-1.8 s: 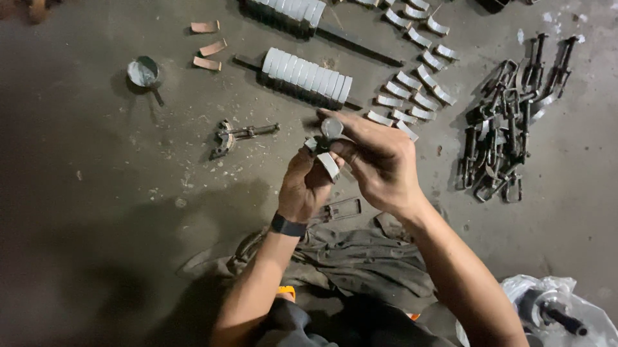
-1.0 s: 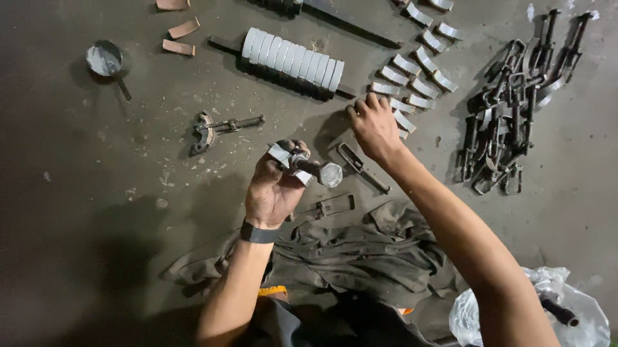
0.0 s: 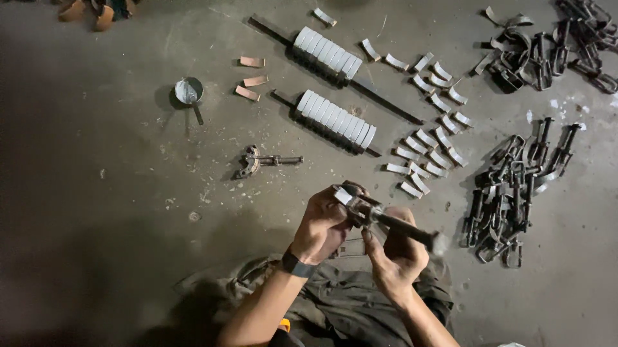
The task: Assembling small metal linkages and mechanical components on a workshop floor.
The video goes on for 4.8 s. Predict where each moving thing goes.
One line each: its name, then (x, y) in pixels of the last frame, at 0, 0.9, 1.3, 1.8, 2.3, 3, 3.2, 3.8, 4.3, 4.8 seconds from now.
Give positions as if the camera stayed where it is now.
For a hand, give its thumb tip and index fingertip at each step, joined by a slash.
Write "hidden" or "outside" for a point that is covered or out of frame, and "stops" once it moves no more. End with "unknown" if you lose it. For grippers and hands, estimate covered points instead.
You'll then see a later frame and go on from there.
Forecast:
screw clamp with long hex bolt: (386, 221) (397, 223) (360, 202) (323, 190) (333, 194) (350, 181) (359, 191) (362, 208) (372, 196) (385, 197)
grey curved clutch shoe: (348, 200) (354, 207) (343, 217) (323, 213) (317, 203) (328, 208) (331, 204) (338, 207) (339, 204) (344, 201)
curved friction lining: (361, 209) (354, 200) (343, 205) (331, 210) (320, 208) hidden hidden hidden hidden hidden
curved steel backing strip: hidden hidden hidden hidden hidden (335, 207) (322, 191) (331, 192) (332, 189) (339, 187)
left hand: (343, 210)/(357, 192) (348, 207)/(358, 194) (336, 197)/(347, 188) (309, 199)/(325, 184) (302, 197)/(319, 188) (314, 196)/(322, 187) (321, 199)/(327, 196) (323, 200)/(340, 187) (324, 199)/(341, 192) (332, 196)/(345, 192)
right hand: (367, 233)/(384, 221) (380, 227)/(400, 208) (361, 204)/(373, 180) (494, 194)/(500, 193) (481, 215)/(493, 225) (342, 221)/(349, 208) (337, 214)/(348, 202) (347, 221)/(353, 195) (372, 211)/(379, 185) (386, 202)/(391, 185)

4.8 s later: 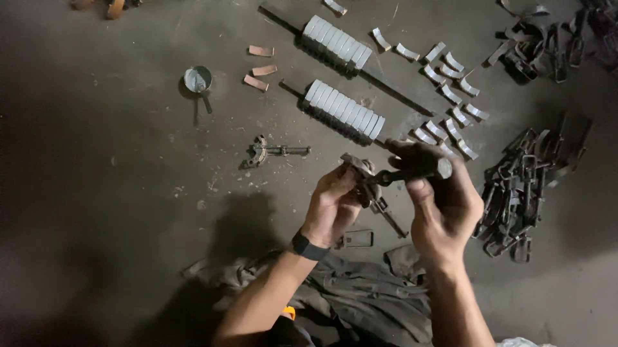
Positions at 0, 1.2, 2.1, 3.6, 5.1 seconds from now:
screw clamp with long hex bolt: (406, 174) (402, 168) (399, 184) (398, 209) (374, 208)
grey curved clutch shoe: (361, 179) (357, 175) (349, 175) (375, 182) (363, 183)
curved steel backing strip: (356, 165) (353, 160) (351, 167) (384, 179) (374, 178)
left hand: (349, 174)/(363, 170) (347, 166)/(359, 163) (351, 176)/(355, 171) (364, 205)/(378, 163) (352, 202)/(362, 167)
right hand: (408, 177)/(414, 160) (406, 172)/(408, 157) (505, 171)/(495, 150) (409, 212)/(405, 235) (387, 220)/(384, 239)

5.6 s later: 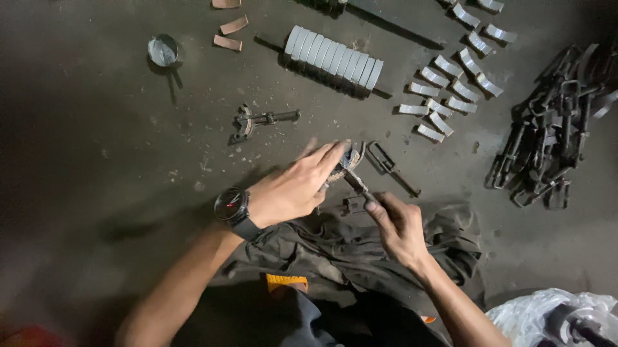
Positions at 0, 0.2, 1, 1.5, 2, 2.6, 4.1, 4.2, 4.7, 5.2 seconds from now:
screw clamp with long hex bolt: (360, 187) (374, 175) (363, 164) (273, 169) (278, 207) (289, 216) (336, 184) (304, 164) (290, 167) (295, 170)
grey curved clutch shoe: (346, 160) (347, 151) (350, 124) (289, 137) (324, 182) (338, 196) (328, 166) (328, 174) (331, 188) (336, 193)
curved friction lining: hidden (354, 159) (317, 153) (292, 149) (312, 187) (327, 200) hidden hidden (322, 182) (328, 187)
curved steel backing strip: (357, 154) (364, 150) (357, 128) (297, 156) (313, 202) (325, 210) (338, 162) (330, 160) (327, 172) (333, 177)
screw clamp with wide rectangular frame: (351, 205) (351, 205) (351, 205) (340, 206) (401, 203) (443, 234) (412, 201) (402, 201) (423, 221) (488, 275)
left hand: (325, 186)/(345, 140) (310, 164)/(316, 119) (351, 146)/(344, 131) (270, 137)/(289, 131) (298, 169)/(317, 174) (314, 179)/(330, 187) (327, 191)/(333, 170) (314, 186)/(325, 187) (306, 188)/(337, 187) (309, 191)/(344, 191)
right hand: (369, 206)/(374, 208) (383, 191)/(383, 207) (375, 179)/(362, 199) (345, 206)/(343, 183) (408, 210)/(415, 194) (427, 233)/(439, 205) (388, 209)/(390, 189) (401, 204)/(405, 179) (394, 218)/(397, 186) (439, 227)/(454, 194)

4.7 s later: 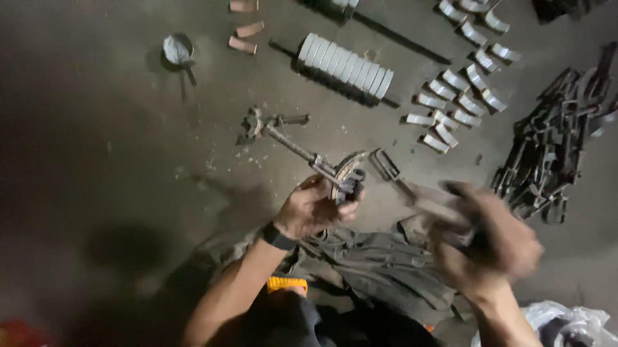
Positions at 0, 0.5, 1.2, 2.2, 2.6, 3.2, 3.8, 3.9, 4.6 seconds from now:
screw clamp with long hex bolt: (309, 158) (314, 161) (351, 177) (324, 184) (345, 211) (364, 222) (359, 161) (356, 163) (301, 167)
grey curved clutch shoe: (350, 179) (354, 184) (327, 165) (316, 175) (348, 202) (363, 207) (350, 151) (342, 147) (284, 151)
curved steel backing strip: (346, 164) (352, 169) (335, 156) hidden hidden hidden hidden hidden hidden
dark screw clamp with loop frame: (390, 171) (390, 171) (390, 171) (412, 157) (387, 241) (398, 249) (385, 182) (387, 186) (360, 159)
screw clamp with wide rectangular frame: (444, 212) (513, 263) (370, 198) stops
left hand: (325, 179)/(355, 179) (328, 182)/(362, 183) (332, 177)/(324, 148) (326, 190)/(314, 162) (337, 224)/(346, 197) (357, 223)/(364, 201) (358, 165)/(347, 152) (351, 159)/(333, 136) (283, 166)/(281, 142)
right hand: (411, 210)/(416, 178) (459, 218)/(476, 186) (405, 173)/(403, 161) (409, 164)/(412, 147) (381, 262)/(350, 233) (392, 280)/(373, 254) (378, 175)/(379, 168) (381, 180)/(380, 167) (355, 170)/(362, 142)

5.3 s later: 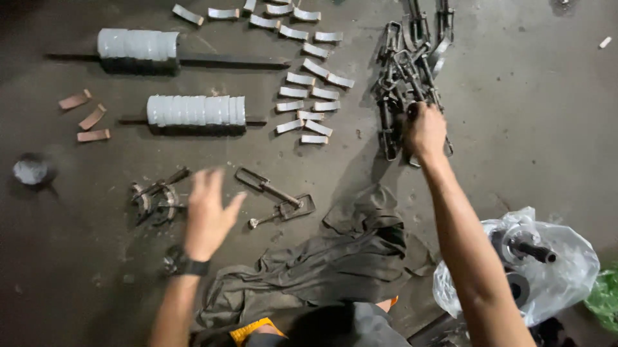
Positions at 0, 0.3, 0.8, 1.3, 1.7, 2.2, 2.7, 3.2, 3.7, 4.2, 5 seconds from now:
screw clamp with long hex bolt: (415, 114) (436, 94) (456, 122) (280, 168) (243, 164) (165, 191) (158, 166) (203, 167) (202, 186) (216, 184) (222, 186)
grey curved clutch shoe: (240, 111) (240, 111) (240, 111) (240, 111) (240, 111) (249, 108) (224, 200) (207, 194) (213, 192) (208, 203) (186, 210)
curved friction lining: hidden hidden (301, 140) (301, 140) (301, 140) (301, 140) (301, 140) (301, 140) (301, 140) (299, 139) (218, 222)
left hand: (242, 195)/(221, 170) (251, 206)/(238, 181) (246, 221)/(236, 204) (260, 191)/(278, 188) (241, 198)/(244, 194) (165, 228)/(165, 223) (183, 216)/(179, 204) (207, 195)/(211, 186) (200, 199)/(206, 189) (196, 212)/(199, 192) (185, 222)/(193, 189)
right hand: (403, 117)/(416, 111) (454, 95)/(456, 94) (465, 140)/(466, 121) (283, 143)/(277, 137) (262, 116)/(261, 104) (258, 125)/(263, 120) (254, 215)/(254, 204) (200, 173)/(189, 146) (183, 200)/(173, 185) (303, 144)/(290, 112) (246, 227)/(253, 224)

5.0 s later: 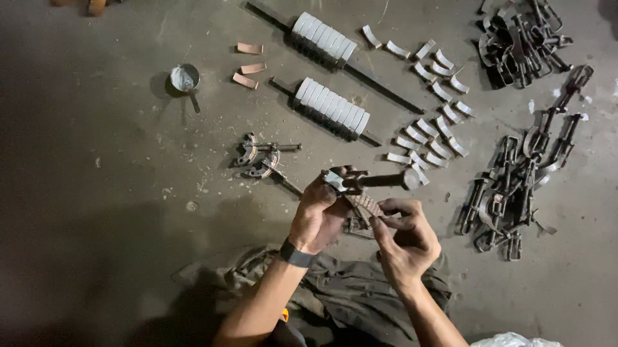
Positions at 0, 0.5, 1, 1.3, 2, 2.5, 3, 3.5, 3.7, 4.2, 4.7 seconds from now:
screw clamp with long hex bolt: (375, 180) (397, 210) (398, 204) (367, 162) (336, 170) (339, 174) (349, 167) (354, 159) (349, 152) (351, 158) (382, 179)
grey curved clutch shoe: (337, 182) (345, 200) (350, 195) (355, 192) (333, 191) (330, 193) (331, 193) (339, 195) (337, 195) (343, 192) (340, 187)
curved friction lining: (364, 205) (349, 193) (352, 187) (360, 190) (337, 192) (334, 191) (337, 191) (344, 197) (342, 196) (346, 193) hidden
curved steel backing strip: hidden hidden hidden hidden (499, 205) (540, 215) (376, 203) (350, 193) (347, 191) (352, 188) (334, 176)
left hand: (332, 191)/(342, 170) (351, 204)/(360, 184) (350, 199)/(356, 184) (339, 177)/(358, 173) (314, 181)/(329, 171) (311, 184)/(319, 178) (313, 182)/(324, 176) (318, 180)/(329, 167) (317, 177)/(333, 166) (322, 176)/(338, 170) (334, 186)/(346, 175)
right hand: (374, 222)/(385, 223) (364, 217)/(378, 207) (382, 217)/(411, 191) (369, 170)/(375, 142) (489, 206)/(506, 194) (536, 235)/(530, 233) (380, 233)/(385, 220) (359, 215)/(368, 206) (353, 217)/(366, 207) (357, 209)/(371, 197) (354, 204)/(368, 190)

